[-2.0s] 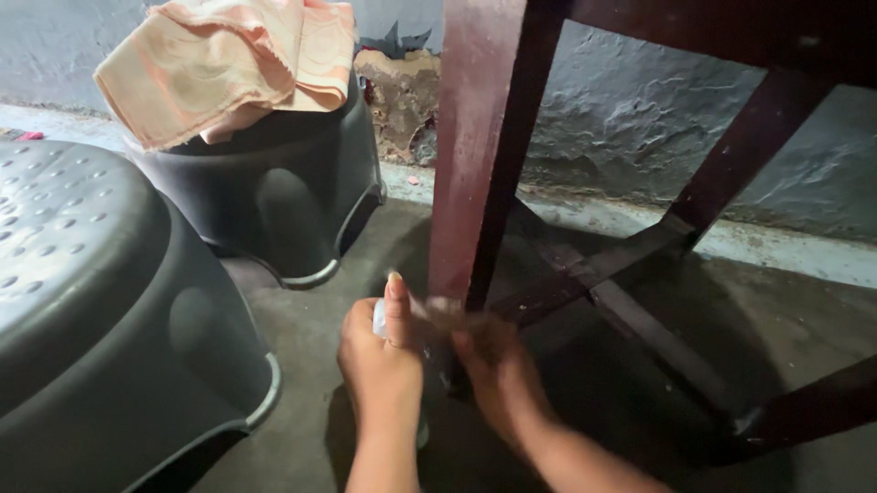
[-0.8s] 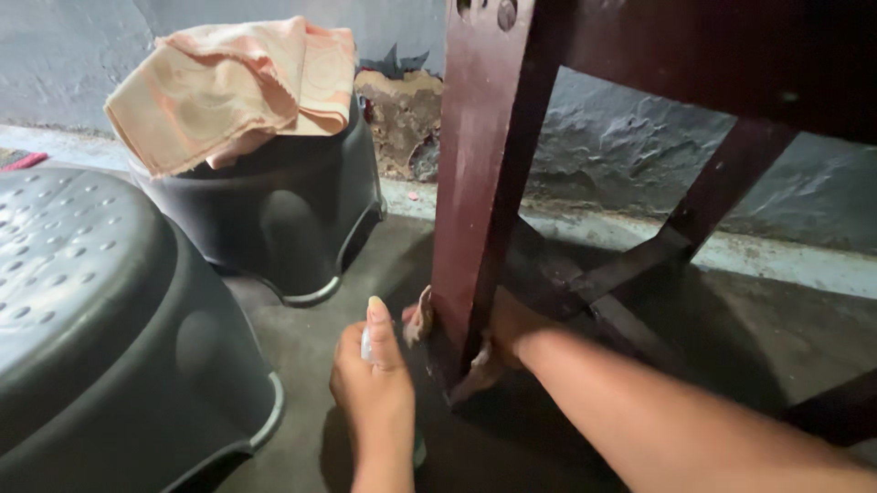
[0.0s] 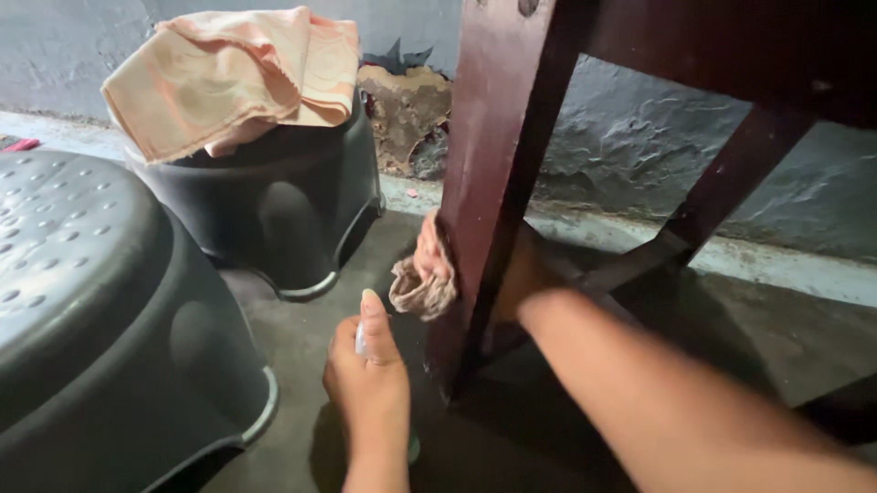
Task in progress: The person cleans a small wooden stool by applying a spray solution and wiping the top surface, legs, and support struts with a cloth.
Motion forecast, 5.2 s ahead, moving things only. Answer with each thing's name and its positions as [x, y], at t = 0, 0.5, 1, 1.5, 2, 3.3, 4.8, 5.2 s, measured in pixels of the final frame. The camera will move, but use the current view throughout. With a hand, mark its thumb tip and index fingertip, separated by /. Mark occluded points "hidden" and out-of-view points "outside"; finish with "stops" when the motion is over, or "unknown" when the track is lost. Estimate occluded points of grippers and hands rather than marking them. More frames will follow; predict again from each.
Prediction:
green spray bottle with white trigger: [389, 389] [392, 391] [381, 388] [366, 395] [362, 394] [369, 390] outside outside
grey-brown cleaning rag: [425, 283] [476, 369] [461, 210] [424, 350] [453, 151] [459, 291] [860, 324] outside
left hand: [374, 298]/[379, 323] [377, 298]/[387, 328] [360, 297]/[376, 320] [357, 297]/[361, 331] [361, 299]/[362, 332] [377, 308]/[359, 330] [530, 405]/[475, 393] outside/[800, 362]
right hand: [461, 186]/[424, 226] [489, 375]/[485, 361] [425, 256]/[410, 231] [431, 400]/[416, 345] [445, 227]/[421, 154] [464, 322]/[442, 297] outside outside

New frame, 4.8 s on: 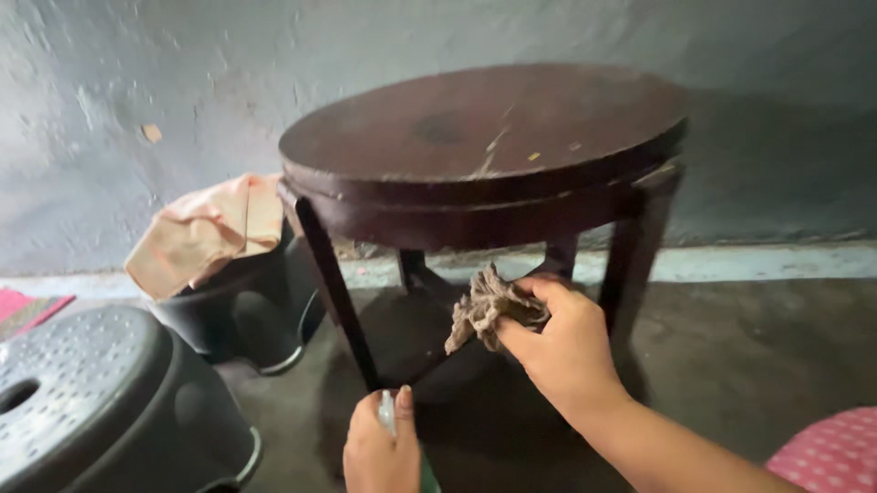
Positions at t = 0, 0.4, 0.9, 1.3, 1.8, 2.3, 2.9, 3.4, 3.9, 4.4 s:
green spray bottle with white trigger: [408, 459] [511, 408] [556, 372] [571, 377] [566, 415] [556, 393] [553, 400] [551, 409] [541, 414] [530, 426]
grey-brown cleaning rag: [493, 308] [679, 226] [659, 229] [625, 291] [600, 373] [682, 294] [634, 313] [614, 361] [609, 344] [623, 346]
left hand: [406, 390]/[383, 393] [521, 323]/[493, 331] [561, 308]/[533, 315] [564, 305]/[537, 318] [561, 344]/[533, 345] [545, 329]/[528, 340] [550, 339]/[534, 344] [542, 346]/[527, 356] [543, 351]/[526, 360] [531, 369]/[517, 372]
right hand: [497, 318]/[510, 289] [689, 238]/[700, 214] [638, 232]/[676, 191] [586, 290]/[657, 247] [572, 353]/[597, 337] [649, 211]/[611, 253] [625, 237]/[596, 255] [662, 315]/[624, 302] [654, 277]/[625, 291] [564, 335]/[652, 290]

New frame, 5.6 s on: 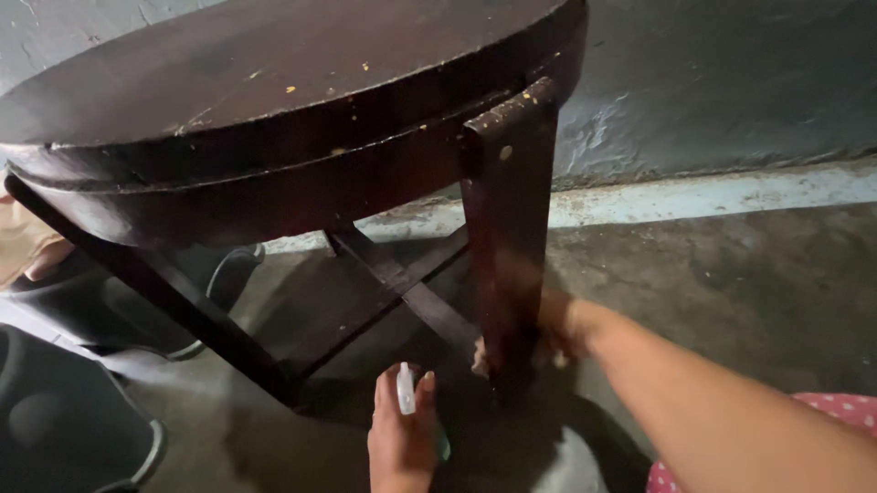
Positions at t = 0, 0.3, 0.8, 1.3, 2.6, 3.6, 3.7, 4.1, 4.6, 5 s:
dark brown round wooden stool: [336, 157] [336, 157] [336, 157] [336, 157] [336, 157] [307, 165] [280, 173] [255, 190] [252, 202] [254, 206]
green spray bottle with white trigger: [422, 423] [421, 422] [422, 428] [424, 428] [591, 298] [514, 367] [512, 361] [543, 249] [504, 188] [515, 190]
grey-brown cleaning rag: [541, 345] [534, 345] [561, 266] [537, 348] [584, 249] [504, 345] [487, 325] [544, 207] [513, 136] [498, 143]
left hand: [429, 377]/[406, 367] [430, 379]/[407, 368] [430, 384]/[406, 375] [433, 395]/[399, 377] [606, 203]/[488, 198] [32, 116]/[60, 122] outside outside outside/[76, 278] [106, 362]/[222, 361]
right hand: [501, 309]/[487, 330] [520, 286]/[498, 303] [562, 166]/[487, 190] [525, 283]/[492, 302] [571, 313]/[522, 180] [482, 362]/[459, 310] [483, 351]/[446, 290] [508, 198]/[519, 155] [471, 138]/[496, 76] [469, 127]/[496, 105]

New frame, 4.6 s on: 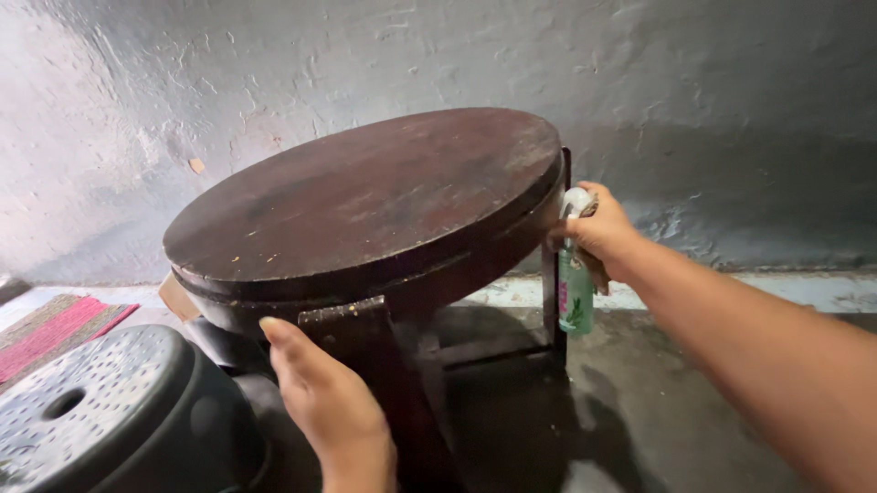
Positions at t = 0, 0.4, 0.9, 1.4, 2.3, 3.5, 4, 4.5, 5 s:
dark brown round wooden stool: [384, 267] [382, 269] [402, 265] [442, 257] [430, 263] [424, 260] [446, 255] [429, 247] [429, 247]
green spray bottle with white trigger: [575, 274] [586, 277] [603, 294] [629, 359] [690, 360] [656, 353] [653, 320] [582, 381] [474, 418]
grey-brown cleaning rag: [586, 233] [574, 237] [595, 235] [633, 290] [678, 298] [644, 299] [651, 253] [575, 299] [451, 387]
left hand: [276, 326]/[295, 312] [309, 367]/[360, 380] [299, 368]/[365, 385] [261, 323]/[295, 307] [376, 415]/[306, 387] [342, 326]/[334, 338] [355, 274]/[330, 299] [602, 394]/[504, 303] [526, 463]/[473, 336]
right hand: [550, 233]/[576, 184] [549, 223]/[574, 206] [569, 225]/[603, 218] [603, 285]/[642, 267] [646, 300]/[628, 262] [611, 287]/[593, 264] [633, 198]/[623, 212] [561, 249]/[561, 264] [467, 305]/[476, 334]

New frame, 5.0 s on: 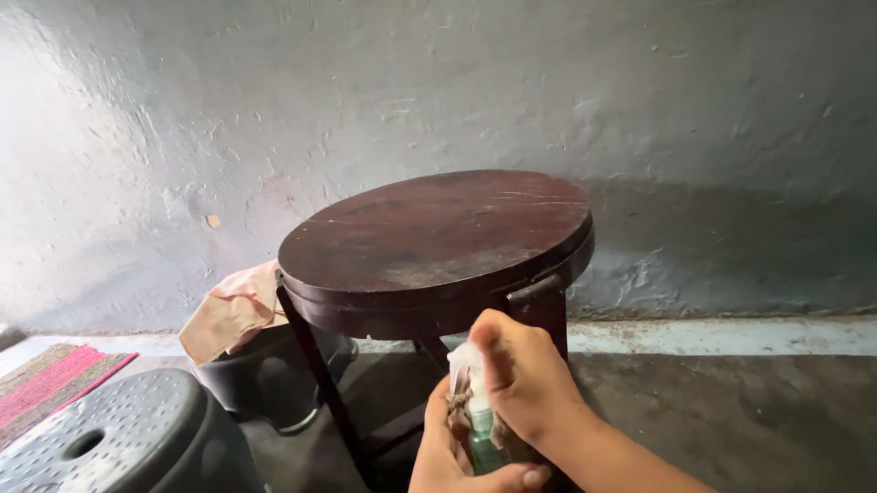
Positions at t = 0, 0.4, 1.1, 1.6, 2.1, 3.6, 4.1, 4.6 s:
green spray bottle with white trigger: [486, 431] [395, 424] [413, 408] [350, 415] [321, 416] [266, 432] [320, 402] [331, 357]
grey-brown cleaning rag: [469, 404] [493, 261] [463, 277] [470, 287] [429, 304] [296, 308] [359, 353] [436, 329]
left hand: [531, 465]/[478, 365] [415, 418]/[370, 371] [421, 346]/[444, 353] [343, 341]/[359, 361] [310, 330]/[326, 355] [250, 377]/[263, 375] [304, 331]/[311, 322] [343, 280]/[325, 280]
right hand: [483, 335]/[483, 363] [476, 234]/[488, 243] [445, 258]/[454, 259] [464, 294]/[466, 259] [428, 309]/[421, 255] [312, 360]/[304, 326] [372, 393]/[354, 364] [461, 344]/[429, 327]

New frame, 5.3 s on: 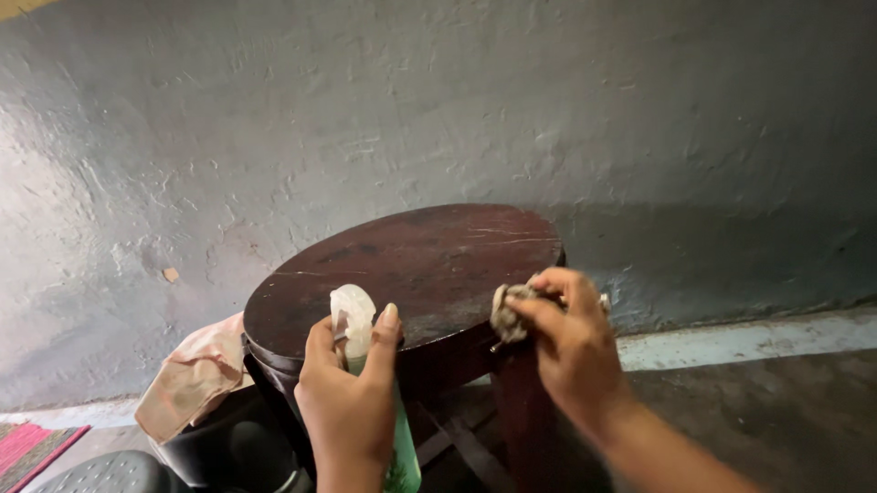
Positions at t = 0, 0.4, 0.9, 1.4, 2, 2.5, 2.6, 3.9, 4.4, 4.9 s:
green spray bottle with white trigger: [381, 404] [435, 384] [433, 389] [431, 391] [437, 398] [435, 397] [435, 398] [436, 401] stops
grey-brown cleaning rag: [514, 312] [502, 326] [482, 352] [494, 361] [560, 305] [542, 350] [544, 336] [547, 340] [543, 349] [527, 357]
left hand: [388, 313]/[357, 321] [461, 323]/[416, 315] [452, 327]/[402, 316] [448, 342]/[401, 316] [457, 351]/[410, 321] [454, 351]/[408, 321] [455, 351]/[409, 321] [459, 358]/[409, 323] stops
right hand: [529, 318]/[512, 301] [508, 351]/[515, 335] [480, 374]/[475, 344] [492, 384]/[496, 364] [571, 273]/[574, 271] [530, 356]/[548, 332] [544, 350]/[547, 327] [551, 359]/[553, 332] [527, 375]/[544, 350] [536, 384]/[548, 349]

